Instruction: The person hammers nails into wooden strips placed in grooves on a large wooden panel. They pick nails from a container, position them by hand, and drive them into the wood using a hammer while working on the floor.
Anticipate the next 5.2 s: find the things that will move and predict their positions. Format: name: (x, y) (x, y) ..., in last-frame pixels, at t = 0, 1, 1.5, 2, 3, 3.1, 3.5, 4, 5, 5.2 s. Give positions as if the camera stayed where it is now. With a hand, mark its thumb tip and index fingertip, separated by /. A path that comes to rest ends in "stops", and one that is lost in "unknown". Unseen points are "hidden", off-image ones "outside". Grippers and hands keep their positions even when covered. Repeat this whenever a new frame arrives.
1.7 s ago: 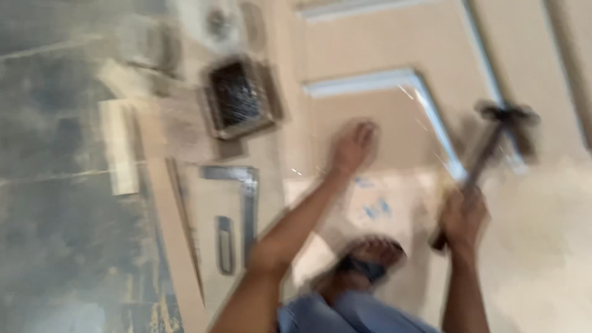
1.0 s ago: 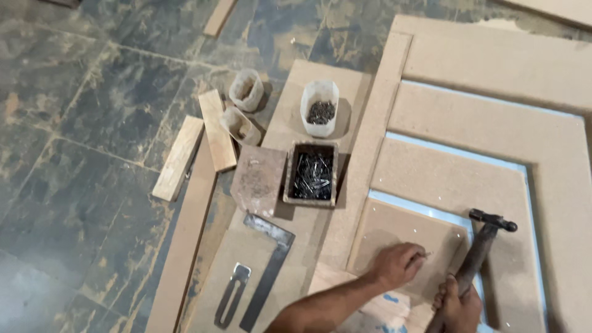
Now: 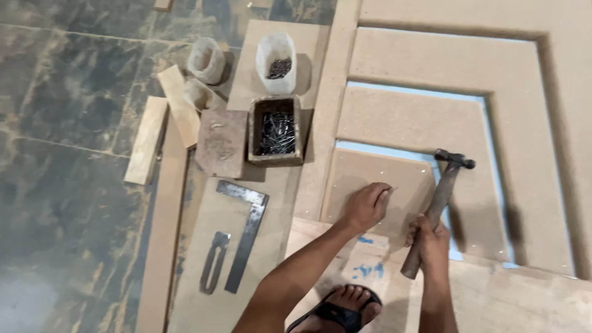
ball-peen hammer: (438, 203) (417, 184) (522, 258) (499, 238) (500, 207) (532, 202) (504, 199) (536, 207) (579, 210) (505, 207)
small steel nail: (392, 190) (497, 158) (542, 145) (542, 143) (532, 146) (527, 143) (527, 141) (524, 149) (524, 154) (524, 154)
left hand: (386, 192)/(390, 188) (393, 195)/(395, 191) (457, 174)/(458, 171) (458, 178)/(458, 175) (456, 180)/(457, 176) (455, 180)/(456, 177) (454, 180)/(456, 177) (448, 180)/(451, 176) (403, 216)/(415, 206) (403, 216)/(415, 206)
right hand: (420, 217)/(418, 221) (408, 222)/(412, 222) (487, 268)/(482, 273) (479, 254)/(481, 256) (491, 236)/(503, 241) (508, 236)/(518, 242) (494, 231)/(505, 237) (514, 239)/(522, 243) (528, 243)/(534, 244) (491, 230)/(494, 233)

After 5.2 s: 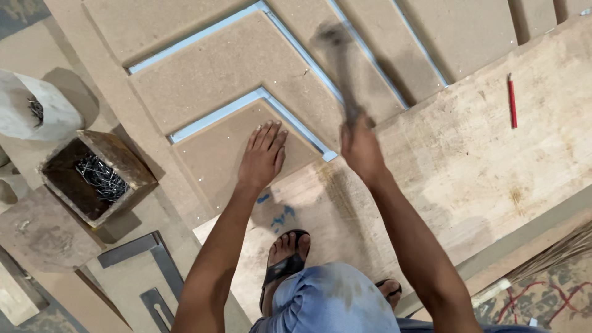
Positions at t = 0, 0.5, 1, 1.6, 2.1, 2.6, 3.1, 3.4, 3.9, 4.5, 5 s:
ball-peen hammer: (347, 83) (332, 96) (333, 81) (478, 123) (330, 106) (317, 86) (328, 79) (333, 95) (357, 100) (363, 141) (355, 138)
left hand: (282, 149)/(285, 131) (282, 149)/(285, 130) (282, 147)/(284, 127) (280, 150)/(283, 130) (281, 146)/(283, 126) (280, 145)/(283, 124) (280, 144)/(283, 123) (279, 143)/(282, 122) (277, 141)/(273, 116) (309, 150)/(304, 120) (324, 161)/(329, 143)
right hand: (349, 117)/(353, 115) (344, 117)/(350, 117) (344, 121)/(354, 113) (367, 128)/(374, 124) (341, 132)/(354, 117) (327, 131)/(338, 123) (333, 131)/(343, 124) (339, 135)/(352, 120) (339, 139)/(344, 137) (346, 151)/(348, 157) (344, 147)/(345, 148)

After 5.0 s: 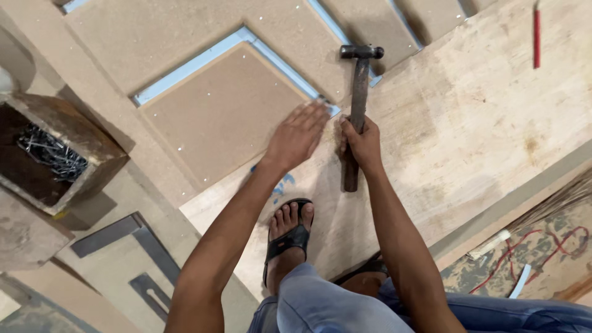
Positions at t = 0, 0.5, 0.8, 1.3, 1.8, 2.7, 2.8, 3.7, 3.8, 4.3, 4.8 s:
ball-peen hammer: (357, 109) (362, 109) (366, 112) (329, 42) (416, 51) (423, 125) (423, 126) (415, 90) (407, 93) (398, 93) (402, 95)
small steel nail: hidden hidden hidden hidden hidden (362, 60) (362, 63) (359, 68) (359, 68) (358, 71) (357, 74)
left hand: (322, 134)/(328, 114) (320, 165)/(325, 155) (189, 125)/(191, 122) (65, 142)/(49, 138) (23, 133)/(18, 132) (365, 63)/(367, 58) (363, 65)/(364, 61) (360, 70)/(361, 64) (360, 71)/(361, 64) (359, 74)/(360, 67) (355, 78)/(356, 73)
right hand: (344, 120)/(345, 120) (345, 120)/(346, 125) (348, 124)/(351, 133) (338, 74)/(346, 56) (409, 82)/(429, 84) (409, 137)/(409, 143) (408, 137)/(408, 143) (417, 124)/(427, 104) (413, 121)/(422, 102) (407, 121)/(416, 118) (407, 125)/(416, 119)

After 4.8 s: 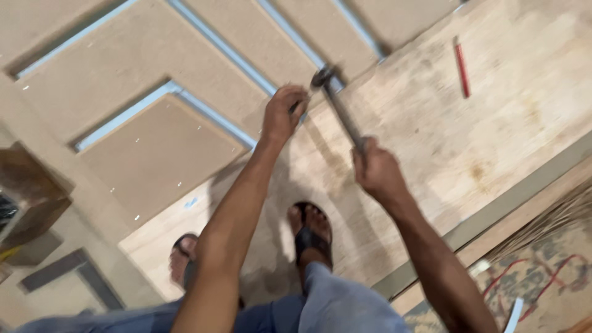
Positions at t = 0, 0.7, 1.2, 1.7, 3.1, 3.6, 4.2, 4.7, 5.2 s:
ball-peen hammer: (344, 118) (512, 126) (443, 131) (354, 103) (384, 72) (362, 92) (344, 70) (315, 58) (319, 75)
wooden box of nails: (23, 199) (23, 199) (23, 199) (23, 199) (23, 199) (23, 199) (23, 199) (18, 169) (15, 177)
small steel nail: (309, 92) (322, 69) (322, 69) hidden hidden hidden hidden hidden hidden
left hand: (304, 98)/(304, 93) (288, 118)/(289, 91) (285, 120)/(288, 90) (287, 123)/(292, 94) (284, 121)/(289, 90) (248, 72)/(252, 56) (58, 163)/(0, 177) (17, 191)/outside outside
right hand: (351, 149)/(361, 142) (400, 127)/(406, 121) (375, 129)/(383, 117) (364, 132)/(373, 118) (377, 129)/(386, 124) (361, 127)/(368, 124) (340, 108)/(346, 107) (314, 96)/(321, 98) (316, 112)/(322, 114)

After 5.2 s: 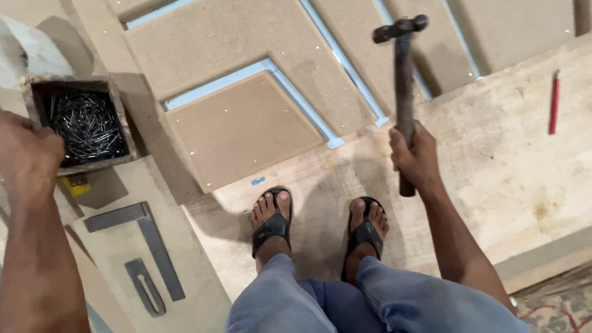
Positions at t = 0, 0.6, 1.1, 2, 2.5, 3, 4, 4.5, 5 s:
ball-peen hammer: (404, 97) (373, 77) (423, 57) (471, 77) (463, 36) (424, 45) (429, 31) (444, 44) (411, 47)
wooden box of nails: (81, 125) (184, 38) (178, 21) stops
small steel nail: hidden hidden hidden (279, 29) (366, 3) outside (361, 5) outside outside
left hand: (46, 138)/(36, 137) (162, 45)/(137, 20) (191, 40)/(188, 28) (268, 33)/(274, 27) (360, 7)/(361, 2) (361, 3)/outside (359, 10)/(358, 4) outside (338, 0)/outside
right hand: (392, 131)/(395, 134) (362, 100)/(365, 106) (406, 80)/(408, 84) (454, 107)/(459, 112) (445, 69)/(451, 73) (410, 85)/(416, 92) (414, 87)/(420, 87) (421, 88)/(424, 92) (399, 91)/(405, 89)

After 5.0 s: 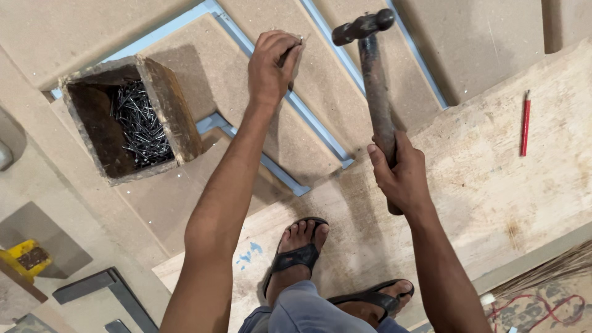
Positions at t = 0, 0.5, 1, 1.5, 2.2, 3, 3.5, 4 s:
ball-peen hammer: (377, 102) (359, 74) (369, 82) (355, 75) stops
small steel nail: (301, 40) (302, 41) (306, 44) (304, 41) (262, 55) (267, 54) (268, 49) (272, 42)
left hand: (301, 48)/(299, 42) (300, 51)/(298, 44) (301, 51)/(299, 43) (301, 48)/(299, 39) (263, 63)/(258, 56) (268, 62)/(264, 58) (268, 54)/(268, 47) (270, 48)/(269, 42)
right hand: (370, 146)/(375, 141) (363, 121)/(378, 115) (362, 121)/(367, 121) (343, 100)/(342, 106) stops

